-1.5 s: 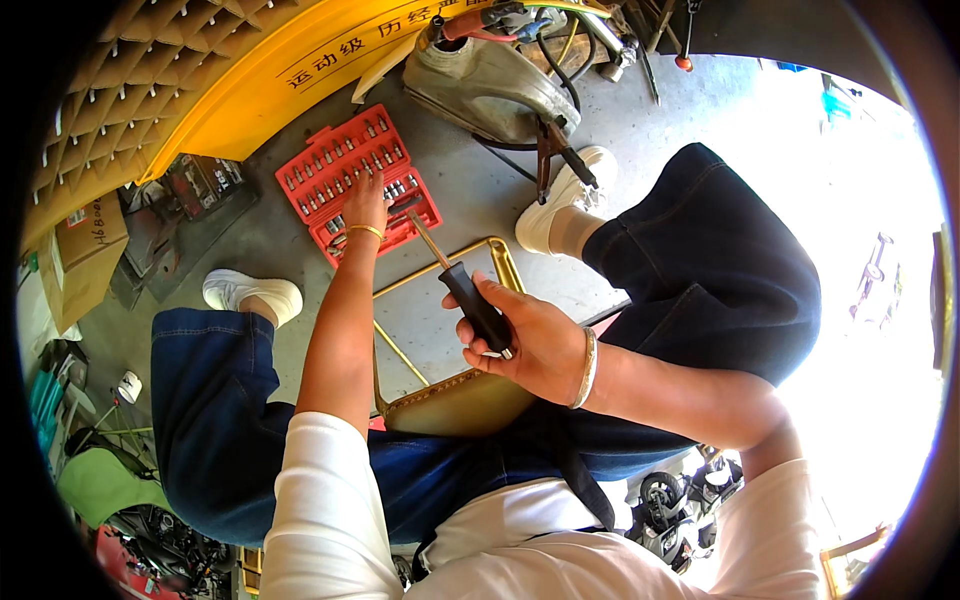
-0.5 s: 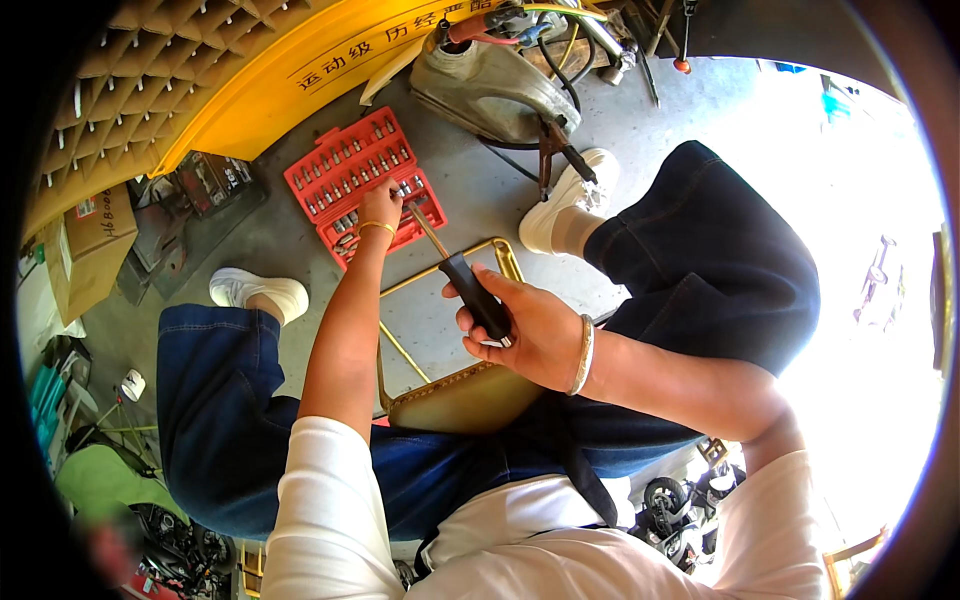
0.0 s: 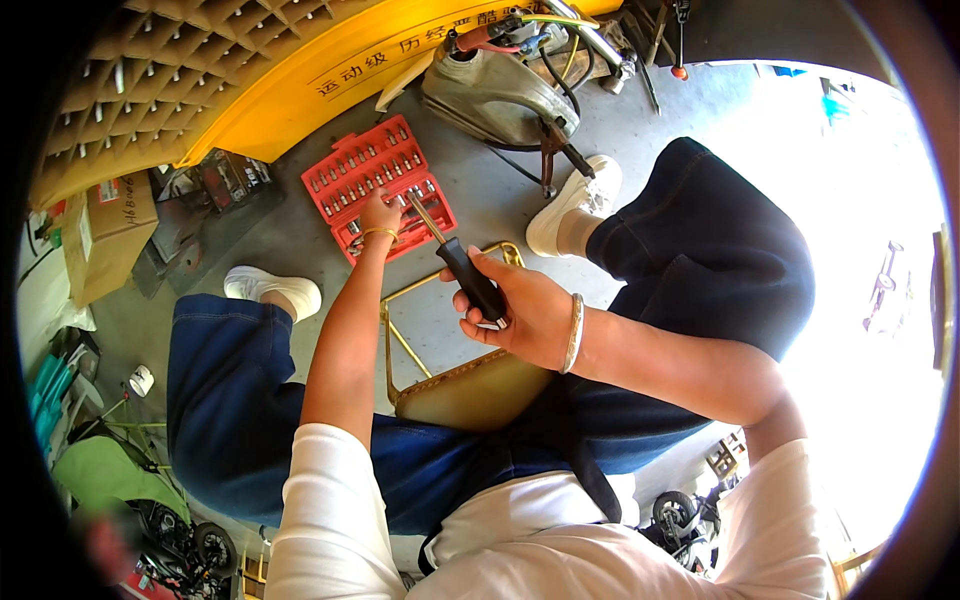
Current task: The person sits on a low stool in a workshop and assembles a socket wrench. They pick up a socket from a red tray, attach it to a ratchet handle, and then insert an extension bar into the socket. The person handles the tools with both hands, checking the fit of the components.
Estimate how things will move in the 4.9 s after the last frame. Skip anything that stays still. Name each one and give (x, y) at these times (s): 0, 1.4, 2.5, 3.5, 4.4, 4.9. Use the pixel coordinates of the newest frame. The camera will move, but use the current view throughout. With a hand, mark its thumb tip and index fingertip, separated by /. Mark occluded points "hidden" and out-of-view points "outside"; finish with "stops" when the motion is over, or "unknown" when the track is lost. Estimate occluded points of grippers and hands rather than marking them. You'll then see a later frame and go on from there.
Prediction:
black-handled socket driver: (462, 270) (467, 356) (469, 342) (421, 294) (399, 308) (396, 313)
small chrome socket: (396, 199) (200, 442) (241, 426) (256, 292) (258, 290) (208, 348)
left hand: (397, 197)/(392, 195) (194, 477)/(162, 386) (224, 463)/(223, 387) (246, 307)/(251, 268) (258, 306)/(255, 279) (223, 359)/(181, 343)
right hand: (476, 252)/(449, 281) (578, 374)/(478, 327) (521, 359)/(473, 298) (518, 305)/(469, 284) (481, 322)/(430, 305) (492, 316)/(453, 307)

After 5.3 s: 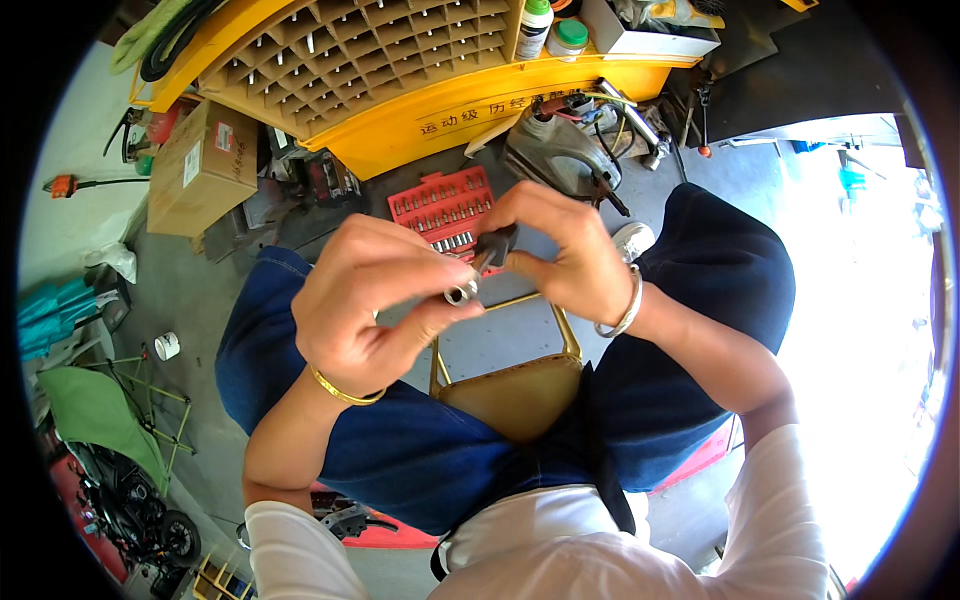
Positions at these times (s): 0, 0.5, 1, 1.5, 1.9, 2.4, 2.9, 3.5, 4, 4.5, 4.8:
black-handled socket driver: (492, 249) (482, 269) (476, 279) (480, 299) (502, 293) (518, 292) (517, 286) (518, 285) (513, 289) (517, 282) (516, 281)
small chrome socket: (459, 292) (513, 334) (494, 299) (476, 267) (484, 243) (499, 239) (497, 234) (489, 232) (475, 239) (499, 242) (498, 245)
left hand: (475, 304)/(457, 264) (517, 338)/(508, 310) (503, 312)/(503, 295) (488, 282)/(472, 251) (487, 257)/(473, 226) (500, 254)/(491, 227) (499, 249)/(489, 222) (490, 247)/(480, 221) (483, 256)/(470, 231) (503, 257)/(488, 238) (502, 261)/(487, 242)
right hand: (507, 260)/(493, 230) (497, 275)/(468, 257) (480, 307)/(465, 277) (484, 335)/(480, 292) (506, 335)/(506, 289) (524, 329)/(520, 285) (521, 322)/(522, 281) (523, 321)/(523, 280) (521, 327)/(516, 280) (521, 322)/(526, 276) (518, 323)/(530, 279)

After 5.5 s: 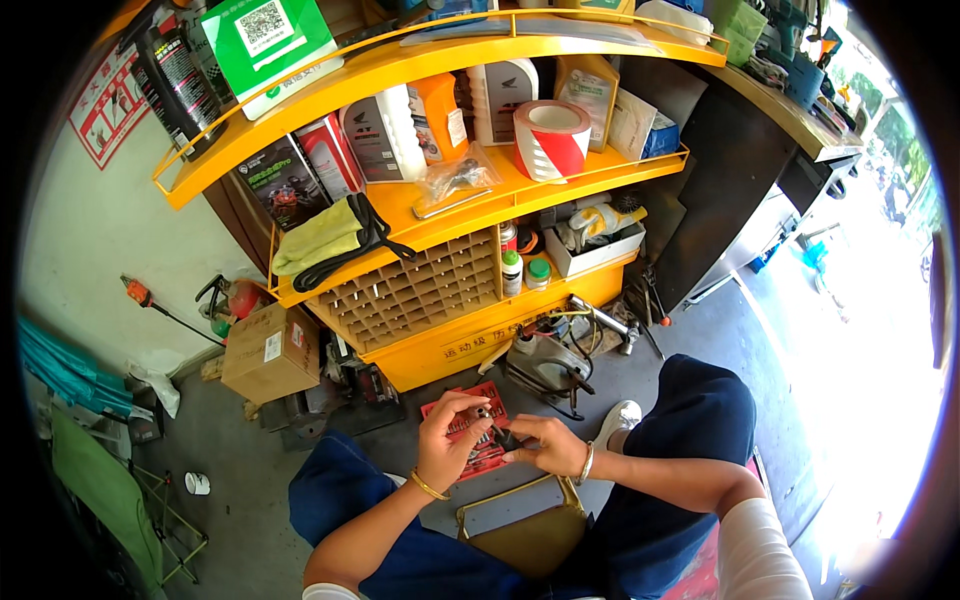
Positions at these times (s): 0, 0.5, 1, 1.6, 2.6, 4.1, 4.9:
black-handled socket driver: (504, 438) (504, 439) (492, 443) (501, 403) (458, 408) (456, 400) (467, 438)
small chrome socket: (483, 412) (482, 426) (461, 423) (433, 418) (436, 389) (436, 378) hidden
black magnifying glass: hidden hidden hidden hidden hidden (457, 283) (459, 366)
left hand: (489, 421)/(483, 400) (493, 432)/(490, 420) (481, 454)/(471, 443) (443, 424)/(436, 410) (441, 392)/(444, 381) (433, 376)/(440, 366) (445, 406)/(449, 398)
right hand: (507, 460)/(504, 433) (507, 457)/(499, 432) (495, 452)/(481, 431) (501, 423)/(494, 399) (478, 296)/(482, 249) (567, 338)/(543, 311) (557, 396)/(531, 379)

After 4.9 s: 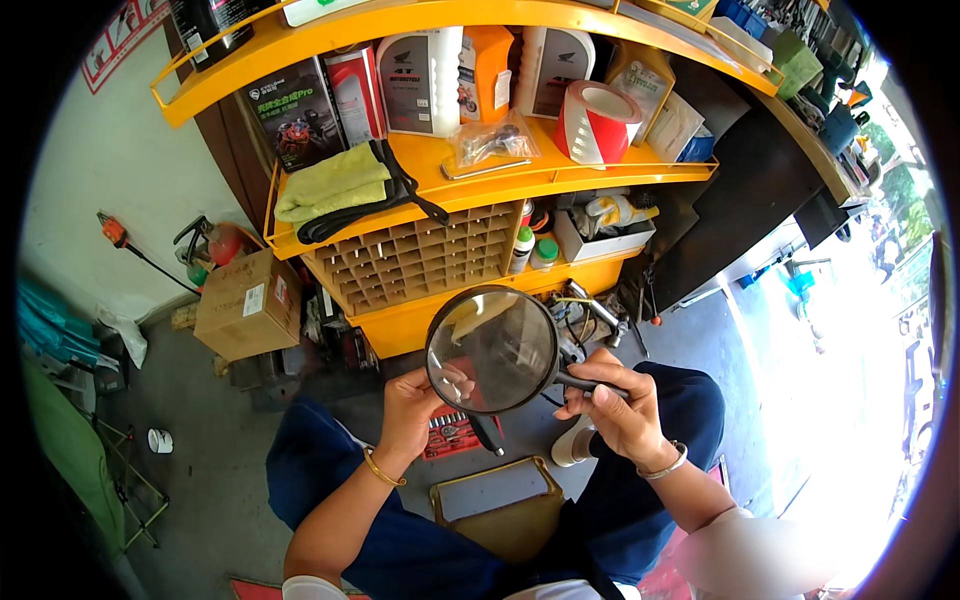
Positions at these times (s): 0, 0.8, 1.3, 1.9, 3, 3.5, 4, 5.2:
black-handled socket driver: (478, 424) (474, 405) (472, 405) (476, 405) (466, 401) stops
black magnifying glass: (492, 349) (506, 333) (523, 315) (576, 263) (545, 116) (524, 129) (527, 121) (515, 136)
clear plastic bag of metal parts: (490, 145) (490, 145) (490, 145) (490, 145) (490, 145) (485, 148) (461, 155) (456, 156)
right hand: (597, 392)/(570, 371) (616, 358)/(573, 349) (618, 347)/(579, 350) (650, 325)/(618, 307) (597, 127)/(587, 130) (570, 125)/(560, 137) (569, 128)/(566, 132) (574, 148)/(565, 140)

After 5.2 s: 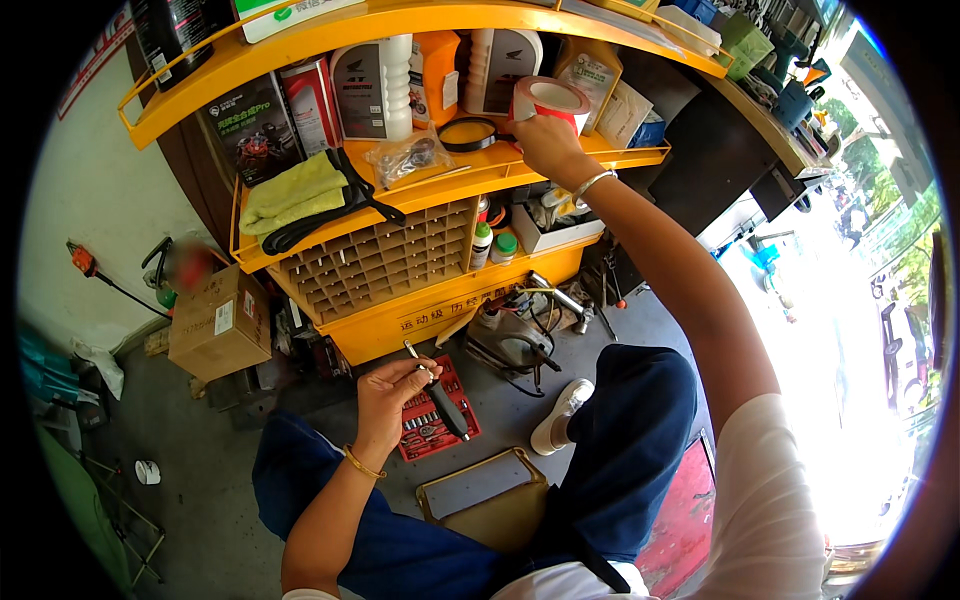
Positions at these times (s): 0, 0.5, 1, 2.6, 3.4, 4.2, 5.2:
black-handled socket driver: (439, 397) (436, 401) (439, 397) (435, 385) (506, 342) (510, 341) (493, 332)
small chrome socket: (426, 372) (420, 374) (425, 371) (422, 364) (422, 363) (437, 353) (420, 347)
left hand: (426, 373)/(430, 362) (422, 376)/(427, 366) (426, 374)/(431, 363) (423, 367)/(425, 357) (416, 370)/(416, 356) (429, 361)/(430, 345) (419, 356)/(413, 337)
right hand: (525, 142)/(516, 135) (519, 141)/(516, 143) (513, 135)/(511, 135) (451, 415)/(449, 401) (533, 334)/(520, 341) (539, 321)/(523, 338) (521, 330)/(506, 321)

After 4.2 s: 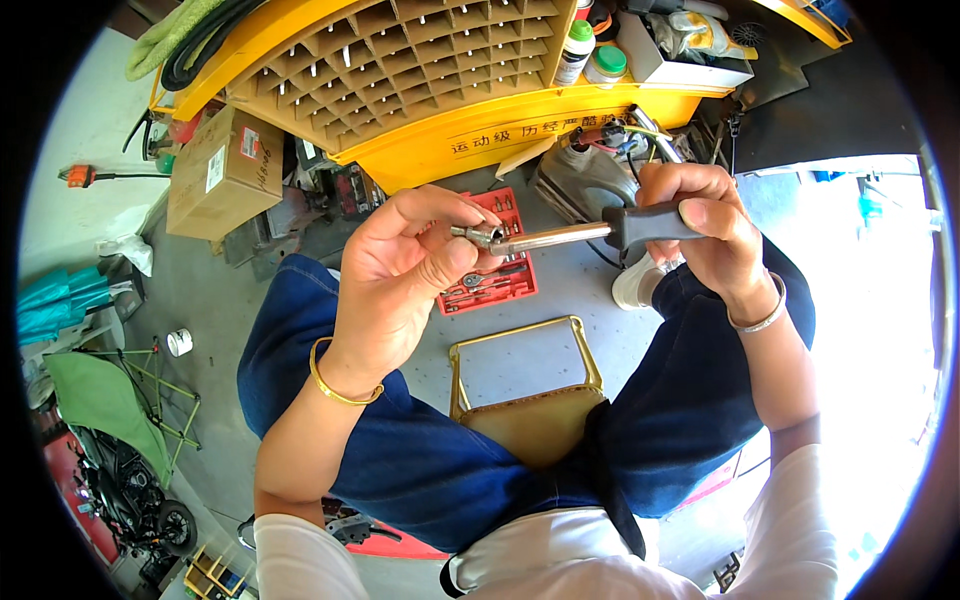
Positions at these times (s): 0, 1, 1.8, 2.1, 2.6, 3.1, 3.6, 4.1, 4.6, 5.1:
black-handled socket driver: (627, 226) (597, 200) (592, 196) (567, 216) (534, 277) (612, 201) (611, 193) (608, 194) (604, 171) (587, 189)
small chrome socket: (482, 235) (453, 214) (455, 235) (467, 276) (499, 329) (470, 262) (475, 252) (472, 240) (461, 219) (461, 224)
left hand: (463, 254)/(470, 216) (450, 230)/(439, 193) (457, 248)/(412, 186) (474, 288)/(407, 215) (523, 334)/(511, 296) (477, 260)/(480, 225) (484, 256)/(485, 218) (480, 247)/(482, 210) (472, 232)/(472, 206) (454, 233)/(453, 203)
right hand: (691, 208)/(650, 226) (653, 212)/(625, 185) (641, 206)/(615, 165) (612, 206)/(579, 175) (554, 245)/(526, 253) (667, 180)/(659, 144) (667, 187)/(677, 145) (657, 198)/(682, 146) (651, 157)/(645, 137) (635, 171)/(618, 157)

